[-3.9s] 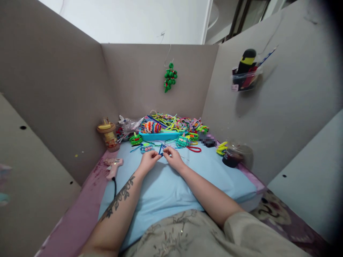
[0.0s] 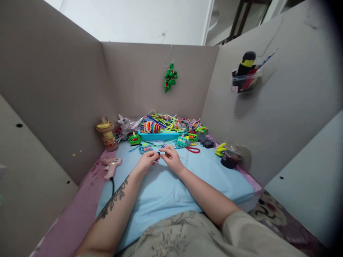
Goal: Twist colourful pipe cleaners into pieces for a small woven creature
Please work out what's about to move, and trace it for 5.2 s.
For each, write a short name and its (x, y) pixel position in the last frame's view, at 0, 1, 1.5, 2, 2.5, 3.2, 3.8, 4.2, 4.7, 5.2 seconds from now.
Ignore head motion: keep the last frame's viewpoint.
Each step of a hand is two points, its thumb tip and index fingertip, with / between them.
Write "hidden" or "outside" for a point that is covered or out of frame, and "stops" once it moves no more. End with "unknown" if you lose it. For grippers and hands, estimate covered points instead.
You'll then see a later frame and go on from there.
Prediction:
small dark blue pipe cleaner piece: (159, 153) (161, 155) (162, 155) (161, 153) (163, 159) (162, 154) (161, 156) hidden hidden hidden
left hand: (159, 154)/(157, 158) (162, 157)/(158, 157) (161, 157)/(159, 157) (163, 157)/(162, 152) (162, 161)/(162, 160) (161, 156)/(161, 159) (161, 159)/(160, 162) (158, 161)/(160, 162) (155, 160)/(156, 161) (156, 159)/(157, 160)
right hand: (161, 155)/(158, 151) (161, 157)/(158, 155) (162, 157)/(160, 156) (164, 153)/(162, 152) (165, 158)/(163, 157) (164, 154)/(162, 150) (162, 154)/(162, 154) (161, 160)/(159, 159) (161, 163)/(158, 164) (161, 163)/(159, 164)

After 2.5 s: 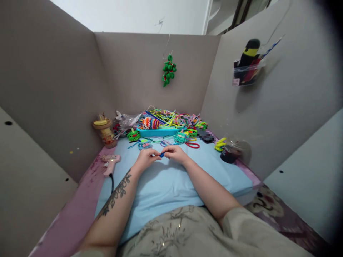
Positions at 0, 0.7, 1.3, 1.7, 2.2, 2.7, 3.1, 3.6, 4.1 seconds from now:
right hand: (164, 154)/(162, 153) (163, 150)/(161, 146) (161, 150)/(161, 150) (160, 157)/(157, 155) (160, 159)/(157, 161) stops

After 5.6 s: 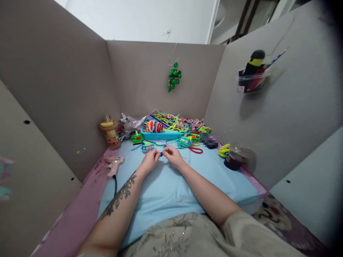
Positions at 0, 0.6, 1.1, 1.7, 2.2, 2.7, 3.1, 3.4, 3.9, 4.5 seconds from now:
small dark blue pipe cleaner piece: (161, 153) (163, 152) (163, 152) (164, 151) (165, 153) (164, 152) (164, 150) (163, 151) (165, 151) (161, 145)
left hand: (159, 154)/(160, 157) (162, 156)/(159, 159) (162, 155)/(161, 158) (165, 154)/(164, 157) (164, 156)/(165, 155) (164, 155)/(164, 155) (164, 153)/(163, 157) (164, 154)/(162, 158) (164, 155)/(162, 158) (146, 149)/(143, 143)
right hand: (164, 151)/(164, 153) (164, 151)/(165, 154) (165, 150)/(164, 152) (166, 149)/(165, 151) (166, 149)/(167, 153) (166, 150)/(166, 153) (169, 146)/(165, 146) (166, 150)/(164, 153) (166, 150)/(166, 153) (162, 143)/(163, 146)

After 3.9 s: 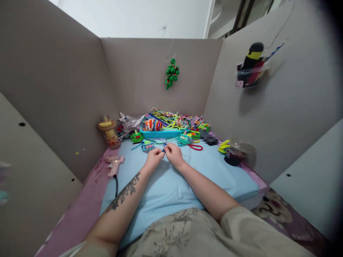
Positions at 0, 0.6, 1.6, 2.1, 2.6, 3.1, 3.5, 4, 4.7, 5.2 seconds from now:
small dark blue pipe cleaner piece: (164, 150) (160, 144) (163, 150) (160, 153) (159, 154) (159, 154) (159, 154) hidden hidden (160, 153)
blue woven creature with green top: (148, 146) (148, 146) (158, 155) stops
left hand: (163, 154)/(161, 157) (145, 148)/(142, 142) (156, 152)/(156, 149) (157, 156)/(159, 153) (157, 156)/(159, 154) (157, 158)/(160, 155) (158, 158)/(159, 156) (159, 157)/(160, 155) (158, 161)/(157, 147) (157, 164)/(155, 145)
right hand: (165, 148)/(165, 152) (161, 142)/(162, 145) (164, 148)/(164, 150) (162, 151)/(162, 153) (161, 152)/(161, 154) (162, 152)/(161, 154) (162, 152)/(160, 154) (161, 154)/(159, 156) (162, 153)/(161, 156) (162, 155)/(160, 150)

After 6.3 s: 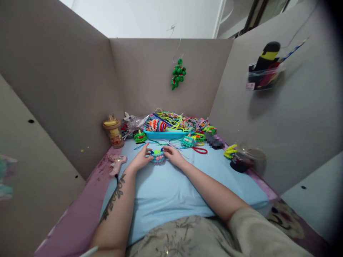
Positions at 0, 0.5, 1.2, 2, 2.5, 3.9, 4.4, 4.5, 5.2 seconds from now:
blue woven creature with green top: (158, 156) (158, 156) (154, 149) stops
long dark blue pipe cleaner: hidden hidden hidden hidden hidden (160, 109) (149, 127) (152, 128) (160, 133)
bundle of blue, purple and pink pipe cleaners: (160, 118) (160, 118) (160, 118) (160, 118) (159, 119) (161, 118) (160, 117) (161, 118) (168, 75)
left hand: (153, 158)/(149, 143) (157, 164)/(152, 143) (153, 156)/(146, 139) (153, 156)/(144, 139) (152, 152)/(145, 141) (154, 99)/(157, 103) (131, 124)/(133, 126) (132, 126)/(134, 128) (132, 132)/(133, 131)
right hand: (164, 153)/(162, 149) (167, 157)/(164, 149) (165, 154)/(161, 145) (171, 123)/(168, 122) (165, 122)/(164, 123) (168, 123)/(167, 124) (167, 127)/(167, 122) (167, 125)/(168, 122) (170, 94)/(172, 91)

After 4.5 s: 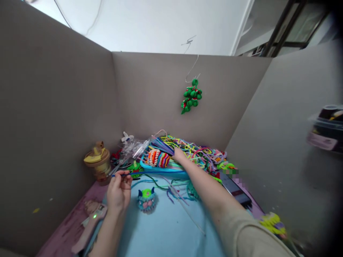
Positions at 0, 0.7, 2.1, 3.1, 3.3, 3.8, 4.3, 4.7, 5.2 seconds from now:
long dark blue pipe cleaner: (148, 173) (159, 183) (169, 191) (151, 235) (147, 231) (140, 227) (143, 230) stops
bundle of blue, purple and pink pipe cleaners: (165, 148) (179, 107) (167, 142) stops
rainbow striped woven piece: (158, 158) (158, 158) (158, 158) (131, 174) (129, 173) (128, 174) stops
bundle of pastel pipe cleaners: (175, 164) (175, 164) (175, 164) (175, 164) (175, 164) (163, 160) (171, 140) (163, 162) (177, 134)
left hand: (120, 171)/(123, 173) (120, 176)/(121, 176) (124, 180)/(124, 177) (135, 186)/(135, 180) (131, 182)/(132, 181) (128, 180)/(130, 180) stops
right hand: (172, 156)/(173, 150) (179, 123)/(182, 119) (169, 157)/(167, 155) (146, 181)/(143, 170) (166, 166)/(164, 164) (175, 170)/(170, 160) (180, 157)/(175, 151) (179, 170)/(173, 168) (181, 152)/(178, 147)

